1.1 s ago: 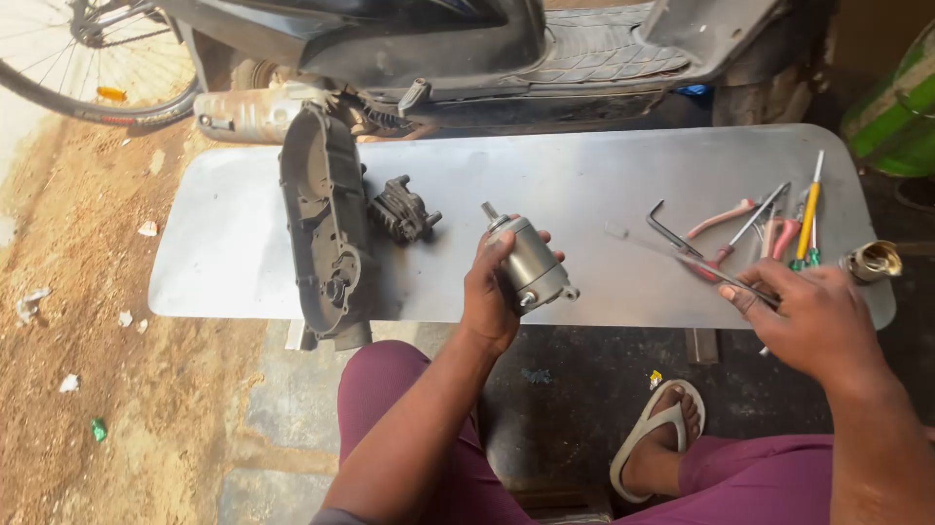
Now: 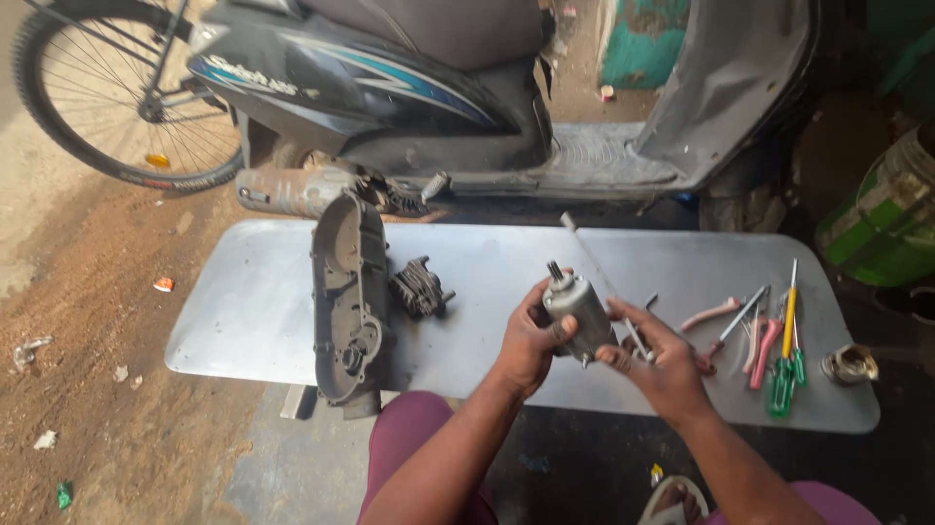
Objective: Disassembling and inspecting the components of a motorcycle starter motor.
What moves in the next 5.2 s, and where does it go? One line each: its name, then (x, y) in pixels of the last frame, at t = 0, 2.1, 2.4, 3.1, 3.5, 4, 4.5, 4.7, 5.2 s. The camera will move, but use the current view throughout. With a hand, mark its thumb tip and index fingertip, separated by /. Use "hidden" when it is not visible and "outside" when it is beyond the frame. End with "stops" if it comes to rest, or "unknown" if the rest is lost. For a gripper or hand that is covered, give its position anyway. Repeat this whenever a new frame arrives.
silver starter motor: (579, 316) (536, 335) (549, 335) (533, 334) (561, 355) (553, 345) (544, 339) (547, 328) (540, 317)
steel T-handle socket wrench: (606, 287) (571, 333) (581, 331) (560, 325) (588, 347) (583, 344) (574, 339) (631, 317) (655, 399)
left hand: (573, 320)/(567, 274) (532, 293)/(557, 302) (538, 291)/(562, 302) (524, 288)/(544, 291) (548, 308)/(568, 315) (542, 301)/(561, 311) (532, 295)/(559, 306) (532, 285)/(554, 290) (523, 272)/(536, 276)

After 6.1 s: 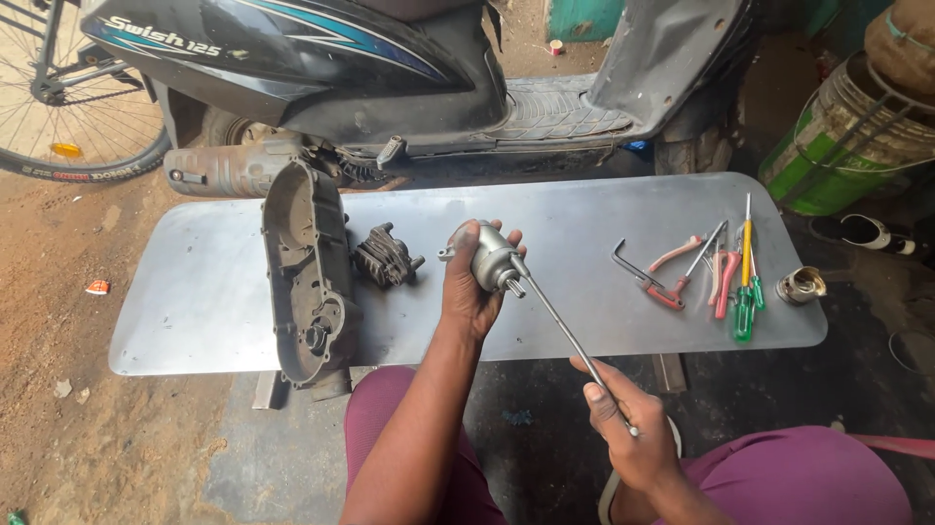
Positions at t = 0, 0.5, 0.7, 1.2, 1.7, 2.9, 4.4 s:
silver starter motor: (489, 257) (487, 253) (484, 253) (477, 254) (486, 267) (515, 271) (517, 276)
steel T-handle socket wrench: (570, 338) (575, 334) (574, 325) (574, 307) (582, 286) (609, 293) (605, 249)
left hand: (464, 224)/(470, 219) (487, 232)/(463, 212) (482, 230)/(458, 215) (467, 227)/(451, 218) (473, 234)/(475, 240) (492, 236)/(508, 250) (488, 244)/(513, 256)
right hand: (592, 389)/(577, 361) (600, 378)/(592, 350) (602, 371)/(594, 339) (615, 365)/(601, 318) (644, 313)/(603, 274) (763, 331)/(704, 341) (610, 284)/(635, 279)

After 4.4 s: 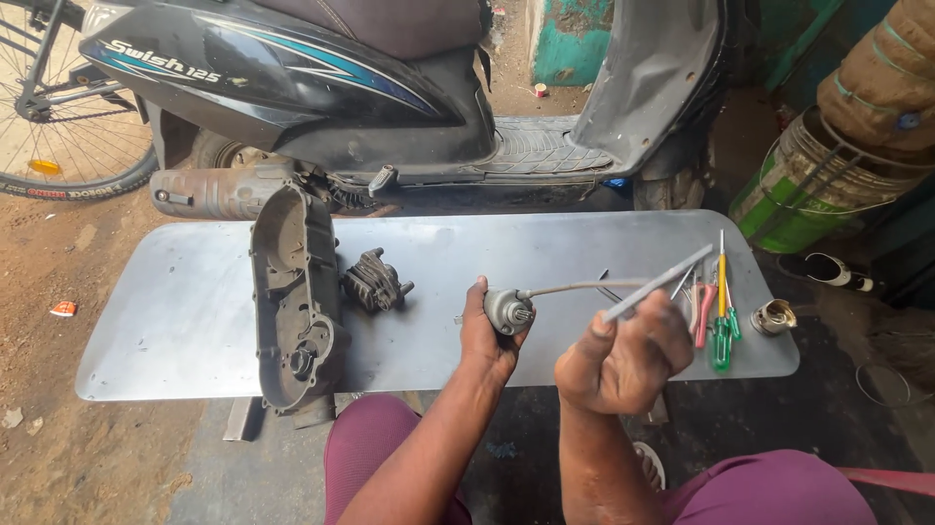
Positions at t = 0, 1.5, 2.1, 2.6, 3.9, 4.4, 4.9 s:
steel T-handle socket wrench: (596, 284) (611, 327) (603, 321) (597, 308) (605, 306) (602, 292) (612, 275)
right hand: (601, 317)/(624, 312) (657, 337)/(720, 327) (666, 321)/(629, 312) (636, 309)/(602, 288) (666, 319)/(671, 293) (665, 293)/(632, 298) (641, 265)/(655, 247)

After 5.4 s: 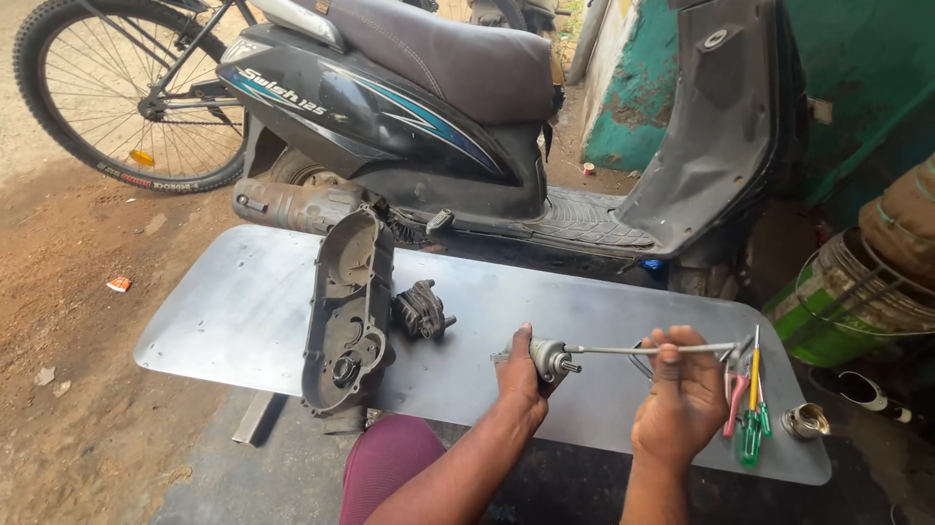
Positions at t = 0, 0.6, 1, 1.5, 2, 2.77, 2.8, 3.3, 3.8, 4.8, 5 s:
silver starter motor: (545, 359) (544, 359) (542, 358) (543, 353) (538, 351) (543, 350) (542, 350) (546, 349) (543, 348) (526, 338) (527, 340)
steel T-handle socket wrench: (653, 350) (648, 358) (649, 349) (650, 348) (645, 348) (649, 350) (649, 348) (650, 384) (641, 392) (630, 401) (629, 403)
left hand: (524, 324)/(534, 340) (523, 326)/(537, 342) (519, 324)/(535, 339) (520, 322)/(536, 337) (516, 319)/(533, 334) (519, 319)/(530, 334) (519, 318)/(531, 334) (519, 317)/(531, 331) (520, 317)/(532, 329) (499, 311)/(511, 321) (501, 311)/(512, 321)
right hand: (665, 353)/(684, 339) (640, 355)/(661, 336) (638, 352)/(659, 328) (639, 350)/(664, 327) (631, 350)/(666, 328) (648, 348)/(674, 330) (651, 347)/(679, 330) (661, 390)/(689, 370) (642, 392)/(712, 387) (736, 430)/(726, 380) (731, 431)/(717, 383)

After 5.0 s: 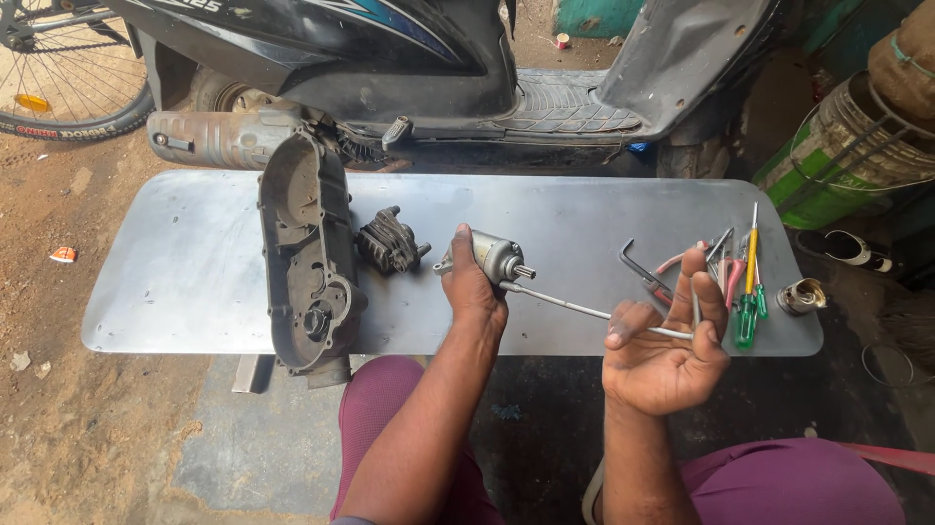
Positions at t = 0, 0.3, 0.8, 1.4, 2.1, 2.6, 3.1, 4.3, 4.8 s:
silver starter motor: (491, 257) (508, 267) (508, 265) (508, 262) (523, 282) (552, 308) (568, 280) (614, 455) (526, 479)
steel T-handle socket wrench: (602, 315) (586, 334) (583, 341) (581, 337) (578, 363) (599, 385) (693, 339) (810, 438) (740, 501)
left hand: (458, 229)/(473, 238) (478, 237)/(492, 251) (478, 235)/(494, 245) (479, 229)/(495, 243) (502, 242)/(511, 256) (544, 268)/(547, 288) (541, 258)/(543, 259) (608, 419)/(587, 415) (546, 481)/(506, 454)
right hand: (711, 330)/(697, 281) (673, 370)/(647, 322) (682, 402)/(648, 356) (662, 400)/(615, 378) (639, 458)/(580, 466) (651, 483)/(636, 482) (789, 328)/(742, 321) (916, 478)/(896, 476) outside

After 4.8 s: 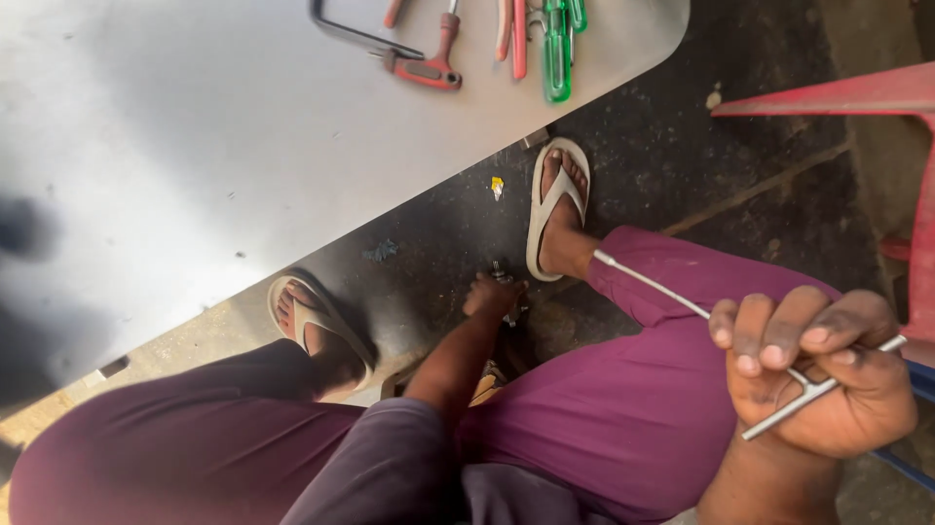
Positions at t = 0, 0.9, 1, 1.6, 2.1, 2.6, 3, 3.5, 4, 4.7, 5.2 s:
silver starter motor: (507, 292) (457, 244) (450, 242) (462, 257) (440, 219) (428, 187) (376, 187) (422, 216) (411, 230) (443, 221) (522, 297)
steel T-handle socket wrench: (701, 312) (651, 348) (588, 352) (528, 355) (529, 296) (651, 343) (708, 314) (571, 410) (591, 344) (582, 321) (548, 450)
left hand: (527, 289)/(482, 274) (380, 175)/(439, 143) (378, 166)/(425, 143) (354, 189)/(415, 154) (353, 169)/(405, 152) (363, 157)/(397, 150) (323, 178)/(379, 129) (473, 256)/(419, 164) (447, 234)/(384, 180) (475, 246)/(424, 177) (511, 354)/(550, 277)
right hand: (853, 347)/(824, 350) (628, 301)/(592, 276) (544, 296)/(531, 246) (497, 320)/(496, 249) (469, 268)/(492, 191) outside outside outside outside (883, 263)/(793, 228) outside

